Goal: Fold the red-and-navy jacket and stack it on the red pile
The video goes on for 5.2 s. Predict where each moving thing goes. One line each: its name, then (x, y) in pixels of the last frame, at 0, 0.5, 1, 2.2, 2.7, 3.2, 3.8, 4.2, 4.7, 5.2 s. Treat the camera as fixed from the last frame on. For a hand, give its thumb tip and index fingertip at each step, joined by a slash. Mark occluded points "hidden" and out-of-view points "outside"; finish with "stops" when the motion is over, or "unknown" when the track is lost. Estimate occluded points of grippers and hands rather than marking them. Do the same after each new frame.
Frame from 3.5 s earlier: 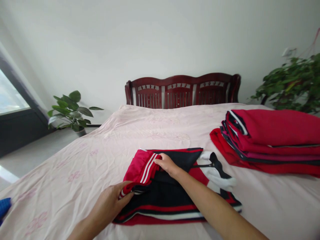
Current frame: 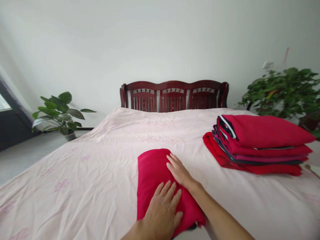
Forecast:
red-and-navy jacket: (164, 190) (162, 194) (168, 191) hidden hidden (265, 124) stops
left hand: (182, 216)/(184, 192) (150, 172)/(148, 167) (159, 182)/(160, 175) (161, 189)/(160, 181) (162, 192)/(162, 185) (162, 192)/(163, 186) (141, 182)/(141, 172) stops
right hand: (170, 162)/(167, 154) (172, 166)/(173, 156) (182, 174)/(172, 171) unknown

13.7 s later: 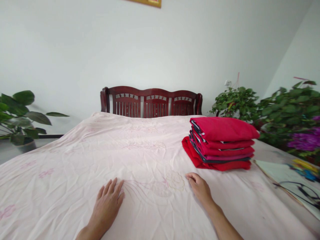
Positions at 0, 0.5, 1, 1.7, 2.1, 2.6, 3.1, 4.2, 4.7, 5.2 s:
red-and-navy jacket: (224, 129) (224, 129) (224, 129) (224, 129) (224, 129) (224, 129) (223, 129) (167, 202) (127, 205) (125, 201)
left hand: (120, 192)/(122, 181) (120, 193)/(122, 181) (120, 192)/(122, 181) (121, 193)/(122, 180) (119, 192)/(119, 179) (118, 192)/(118, 179) (118, 191)/(119, 179) (150, 234)/(153, 228) unknown
right hand: (189, 177)/(186, 177) (190, 178)/(186, 177) (189, 177)/(186, 177) (190, 177)/(186, 177) (193, 177)/(188, 173) (211, 147)/(217, 136) (210, 130)/(212, 126) (191, 183)/(192, 176) (170, 146)/(168, 134) (159, 187)/(158, 173)

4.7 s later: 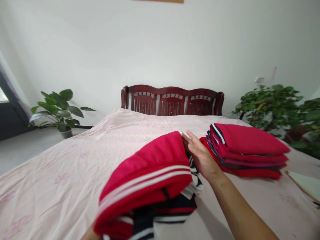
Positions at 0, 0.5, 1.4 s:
right hand: (190, 143)/(187, 132) (174, 180)/(174, 168) (198, 175)/(197, 177)

